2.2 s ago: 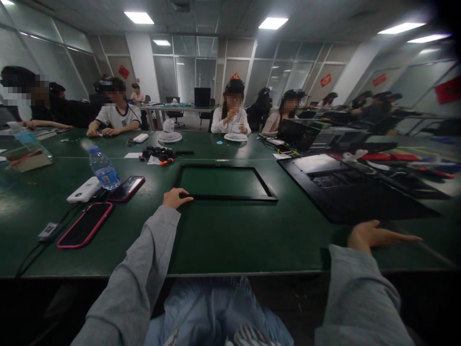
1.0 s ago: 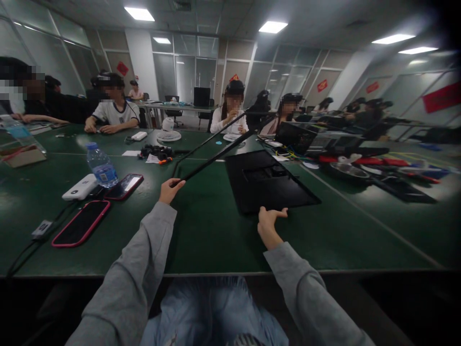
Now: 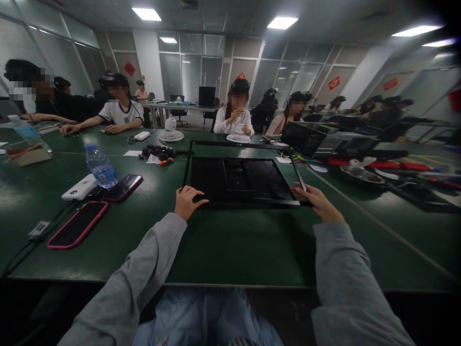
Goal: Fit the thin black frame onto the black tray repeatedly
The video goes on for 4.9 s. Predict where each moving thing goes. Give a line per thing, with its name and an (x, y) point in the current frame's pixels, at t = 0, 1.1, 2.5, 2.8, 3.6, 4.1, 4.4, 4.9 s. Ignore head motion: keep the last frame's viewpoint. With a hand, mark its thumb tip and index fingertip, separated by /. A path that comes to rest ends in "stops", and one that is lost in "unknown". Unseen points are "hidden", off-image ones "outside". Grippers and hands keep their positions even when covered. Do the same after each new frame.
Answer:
thin black rectangular frame: (241, 173) (216, 181) stops
black rectangular tray: (238, 182) (238, 182) (215, 183) stops
left hand: (207, 200)/(203, 195) (167, 186)/(166, 182) (167, 186)/(164, 185) stops
right hand: (295, 189)/(294, 185) (266, 194)/(267, 189) (265, 191)/(267, 189) (265, 192)/(267, 189) (265, 191)/(267, 189) (265, 192)/(267, 189) stops

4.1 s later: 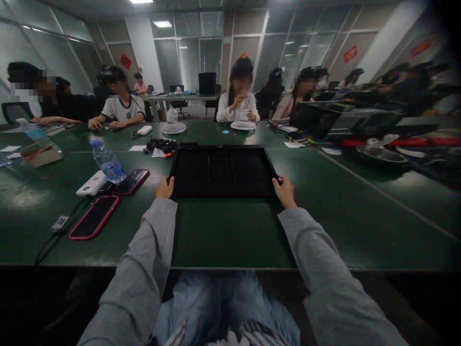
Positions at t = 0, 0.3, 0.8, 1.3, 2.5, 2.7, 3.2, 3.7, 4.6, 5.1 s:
right hand: (273, 178)/(276, 176) (275, 177)/(277, 176) (275, 177)/(278, 178) (287, 174)/(288, 182) (285, 183)/(279, 180) (278, 182)/(274, 176) (265, 183)/(263, 174) (258, 183)/(255, 175) (249, 187)/(244, 182) (250, 186)/(246, 179)

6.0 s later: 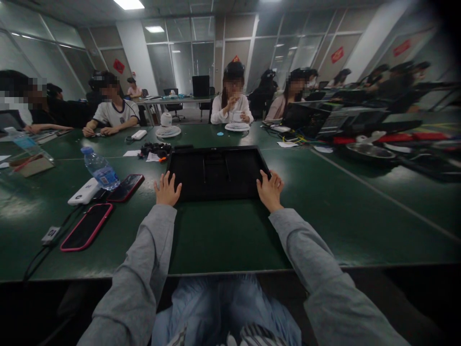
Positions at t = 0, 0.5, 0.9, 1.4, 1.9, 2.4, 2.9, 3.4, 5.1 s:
left hand: (180, 184)/(174, 174) (206, 189)/(203, 178) (208, 191)/(207, 180) (194, 187)/(190, 179) (186, 187)/(185, 179) (192, 187)/(193, 179) (162, 184)/(161, 178) (151, 186)/(146, 180) (154, 185)/(151, 180)
right hand: (259, 181)/(262, 171) (225, 187)/(225, 175) (222, 189)/(223, 177) (243, 184)/(243, 173) (258, 183)/(258, 175) (245, 184)/(246, 175) (267, 181)/(271, 174) (257, 187)/(265, 177) unknown

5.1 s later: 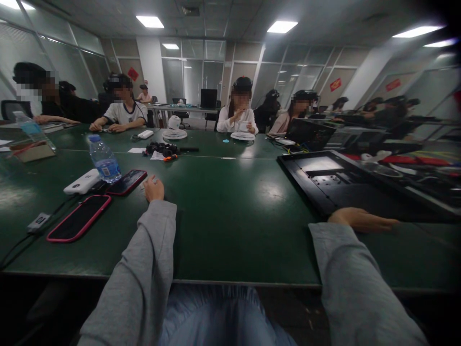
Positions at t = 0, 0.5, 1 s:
left hand: (159, 180)/(155, 175) (159, 180)/(156, 176) (169, 177)/(164, 172)

